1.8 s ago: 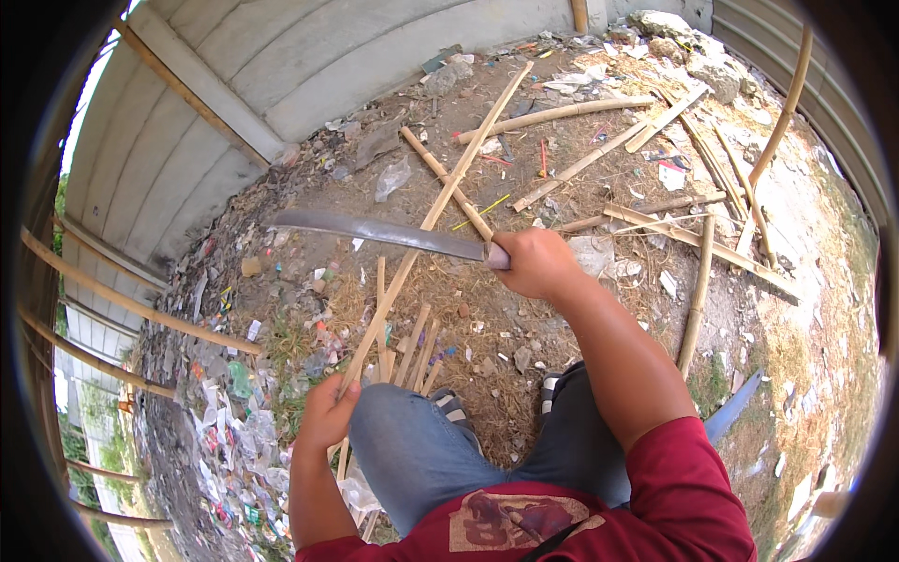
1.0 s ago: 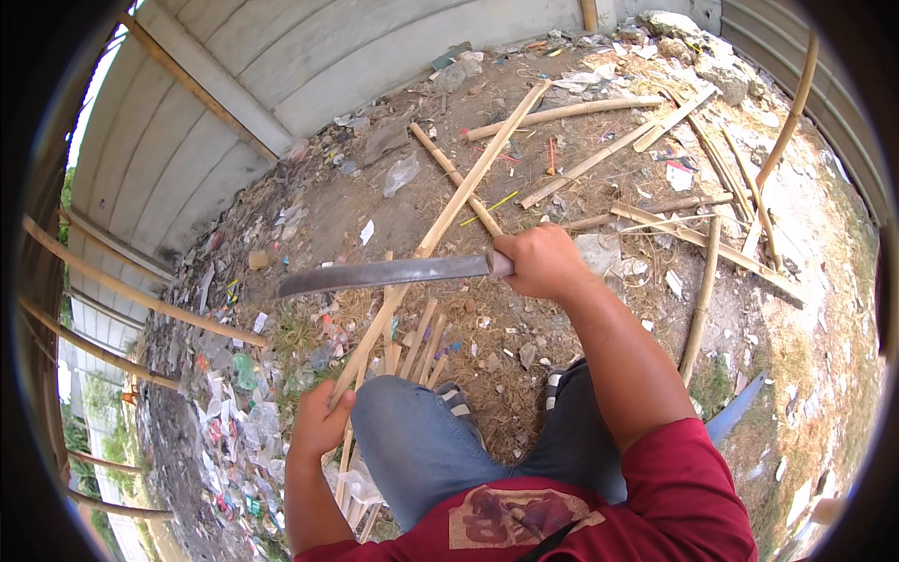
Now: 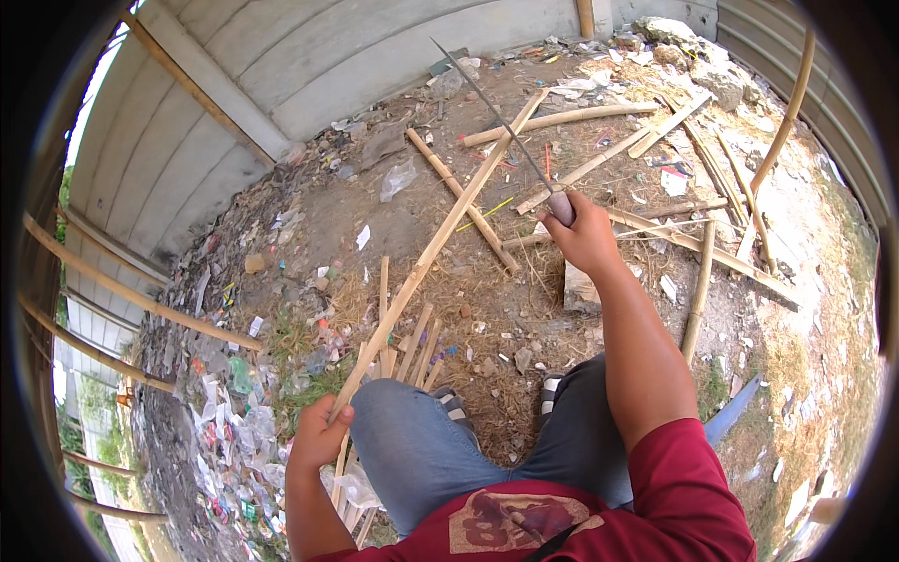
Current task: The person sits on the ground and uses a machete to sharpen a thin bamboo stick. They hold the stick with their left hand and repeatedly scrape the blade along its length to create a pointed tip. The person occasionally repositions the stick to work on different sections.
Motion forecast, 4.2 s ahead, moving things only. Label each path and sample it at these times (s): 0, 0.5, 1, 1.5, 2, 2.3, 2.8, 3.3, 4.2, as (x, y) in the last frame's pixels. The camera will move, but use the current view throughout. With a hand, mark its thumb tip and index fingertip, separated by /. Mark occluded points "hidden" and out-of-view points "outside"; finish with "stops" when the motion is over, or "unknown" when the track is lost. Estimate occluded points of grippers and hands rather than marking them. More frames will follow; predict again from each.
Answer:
machete: (515, 138) (469, 170) (455, 185) (486, 164) (497, 162) (426, 245) (426, 243) (402, 263) (387, 260)
long thin bamboo strip: (420, 268) (408, 254) (404, 254) (423, 260) (425, 263) (424, 258) (418, 252) (421, 242) (424, 231)
left hand: (352, 406)/(343, 419) (351, 399)/(346, 413) (347, 394)/(338, 409) (356, 391)/(339, 403) (358, 392)/(344, 402) (362, 382)/(350, 389) (366, 378)/(357, 385) (372, 362)/(362, 374) (371, 365)/(359, 373)
right hand: (544, 215)/(563, 212) (516, 247)/(526, 239) (517, 258)/(523, 243) (526, 250)/(531, 240) (524, 247)/(530, 237) (502, 284)/(507, 266) (504, 276)/(513, 264) (488, 282)/(498, 263) (482, 295)/(486, 279)

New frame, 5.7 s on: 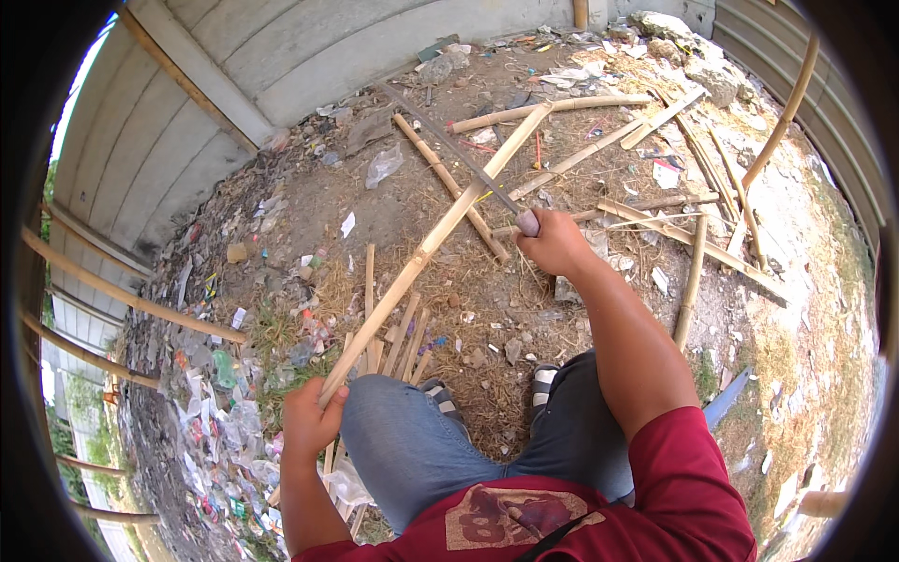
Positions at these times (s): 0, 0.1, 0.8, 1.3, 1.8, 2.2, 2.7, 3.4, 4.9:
machete: (469, 164) (416, 213) (390, 288) (388, 288) (385, 253) (364, 265) (364, 280) (394, 240) (393, 266)
long thin bamboo strip: (421, 256) (418, 250) (415, 260) (409, 256) (417, 218) (400, 221) (393, 229) (390, 256) (399, 277)
left hand: (346, 389)/(327, 400) (350, 381)/(332, 391) (347, 377)/(333, 382) (337, 386)/(322, 396) (352, 320)/(336, 324) (342, 344)/(329, 351) (345, 349)/(333, 359) (348, 360)/(339, 367) (349, 381)/(338, 390)
right hand: (519, 239)/(527, 232) (496, 264)/(499, 252) (488, 292)/(486, 278) (486, 288)/(485, 274) (484, 258)/(482, 243) (463, 277)/(462, 262) (466, 282)/(463, 272) (487, 267)/(483, 257) (487, 275)/(483, 266)

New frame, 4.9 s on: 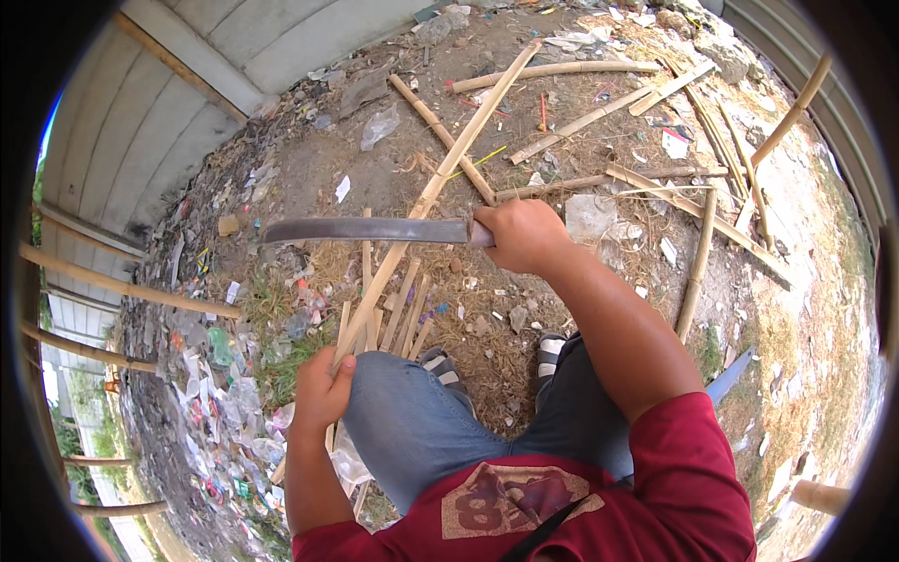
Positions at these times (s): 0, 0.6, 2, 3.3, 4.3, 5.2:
machete: (396, 229) (412, 206) (413, 224) (506, 135) (595, 128) (610, 249)
long thin bamboo strip: (403, 242) (392, 255) (394, 255) (380, 293) (436, 256) (478, 166)
left hand: (351, 356)/(339, 366) (335, 379)/(322, 389) (329, 398)/(313, 411) (312, 437)/(299, 449) (340, 307)/(319, 297) (404, 147)/(374, 138)
right hand: (500, 240)/(495, 230) (511, 218)/(513, 207) (506, 230)/(506, 217) (554, 192)/(562, 189) (624, 202)/(636, 197) (625, 305)/(633, 306)

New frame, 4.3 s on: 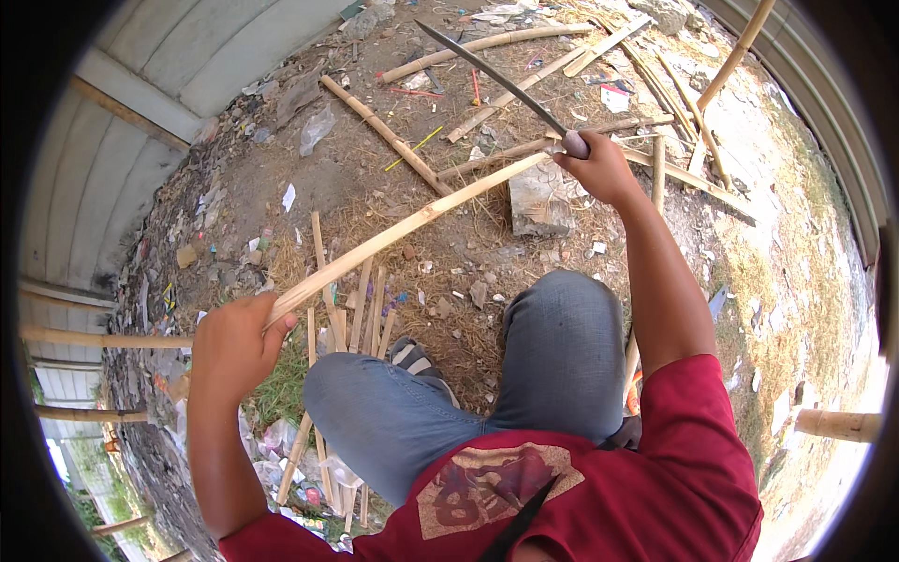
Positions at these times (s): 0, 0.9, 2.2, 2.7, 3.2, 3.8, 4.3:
machete: (515, 91) (557, 210) (492, 140) (471, 165) (497, 179) (535, 185) (525, 186)
long thin bamboo strip: (371, 247) (389, 150) (379, 137) (380, 140) (384, 138) (386, 129) (388, 132)
left hand: (287, 316)/(267, 311) (311, 147)/(282, 145) (313, 129)/(277, 134) (318, 133)/(285, 137) (309, 125)/(276, 130) (310, 116)/(277, 117) (319, 122)/(284, 122)
right hand: (556, 159)/(570, 152) (582, 263)/(590, 262) (547, 208)/(552, 200) (536, 214)/(541, 211) (555, 237)/(555, 224) (569, 241)/(571, 238) (570, 246)/(570, 237)

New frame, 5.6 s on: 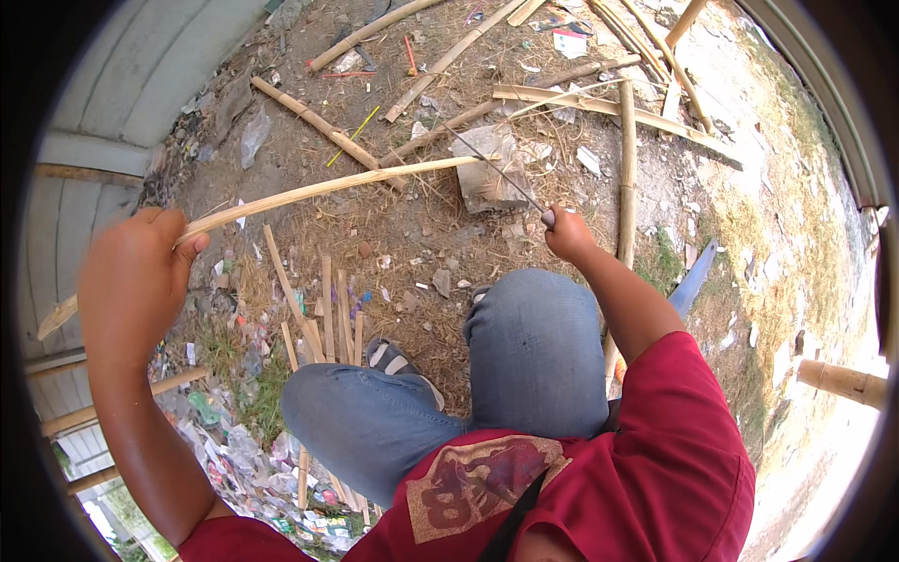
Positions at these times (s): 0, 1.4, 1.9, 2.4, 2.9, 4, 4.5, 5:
machete: (508, 180) (520, 182) (533, 183) (517, 173) (537, 144) (550, 150) (541, 192) (539, 195)
long thin bamboo strip: (284, 198) (312, 251) (319, 257) (319, 264) (317, 262) (314, 255) (301, 243) (377, 289)
left hand: (194, 233)/(166, 246) (217, 306)/(204, 305) (222, 314)/(209, 312) (226, 326)/(218, 318) (223, 321)/(219, 311) (233, 305)/(205, 309) (217, 270)/(198, 265) (399, 363)/(381, 338)
right hand: (548, 225)/(552, 218) (572, 234)/(580, 227) (577, 243)/(587, 236) (574, 233)/(582, 231) (573, 224)/(589, 217) (581, 215)/(591, 212) (577, 234)/(589, 236) (575, 241)/(584, 243)

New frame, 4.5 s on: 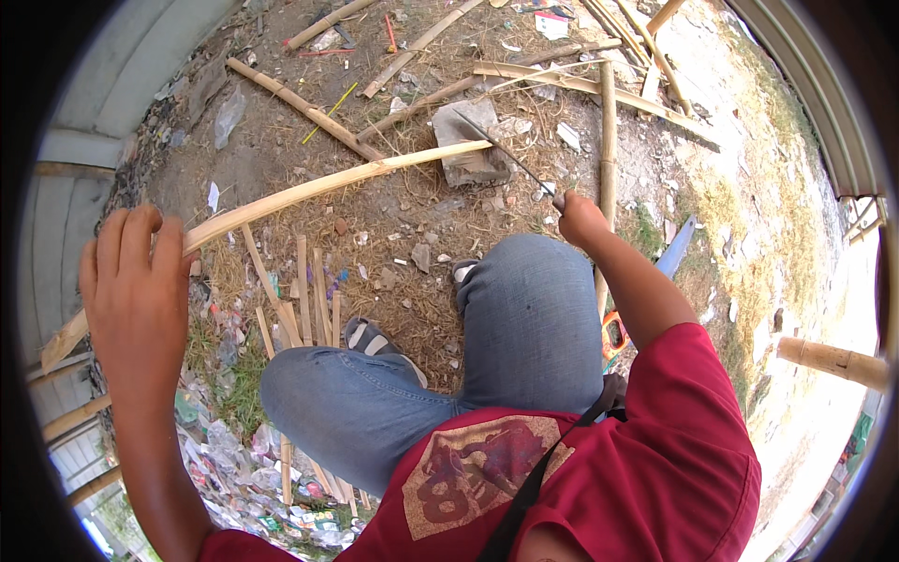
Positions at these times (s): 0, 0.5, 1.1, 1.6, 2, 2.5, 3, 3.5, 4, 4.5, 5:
machete: (520, 164) (517, 168) (510, 163) (522, 163) (539, 124) (532, 177) (528, 179) (532, 130) (501, 170) (505, 174) (498, 154)
long thin bamboo strip: (281, 200) (357, 259) (400, 247) (277, 160) (266, 116) (278, 81) (289, 67) (267, 73) (271, 64) (260, 86) (258, 93)
left hand: (186, 233)/(165, 227) (384, 339)/(362, 313) (354, 274)/(378, 276) (187, 199)/(217, 146) (147, 144)/(221, 100) (167, 79)/(241, 52) (189, 46)/(245, 31) (155, 61)/(219, 37) (157, 48)/(208, 28) (154, 83)/(194, 57) (151, 94)/(189, 66)
right hand: (557, 205)/(569, 208) (555, 214)/(564, 216) (552, 206)/(561, 209) (551, 217)/(565, 211) (562, 203)/(576, 197) (556, 232)/(566, 229) (558, 239)/(566, 228) (553, 187)/(564, 187) (525, 219)/(542, 216) (536, 229)/(544, 215) (522, 219)/(532, 209)

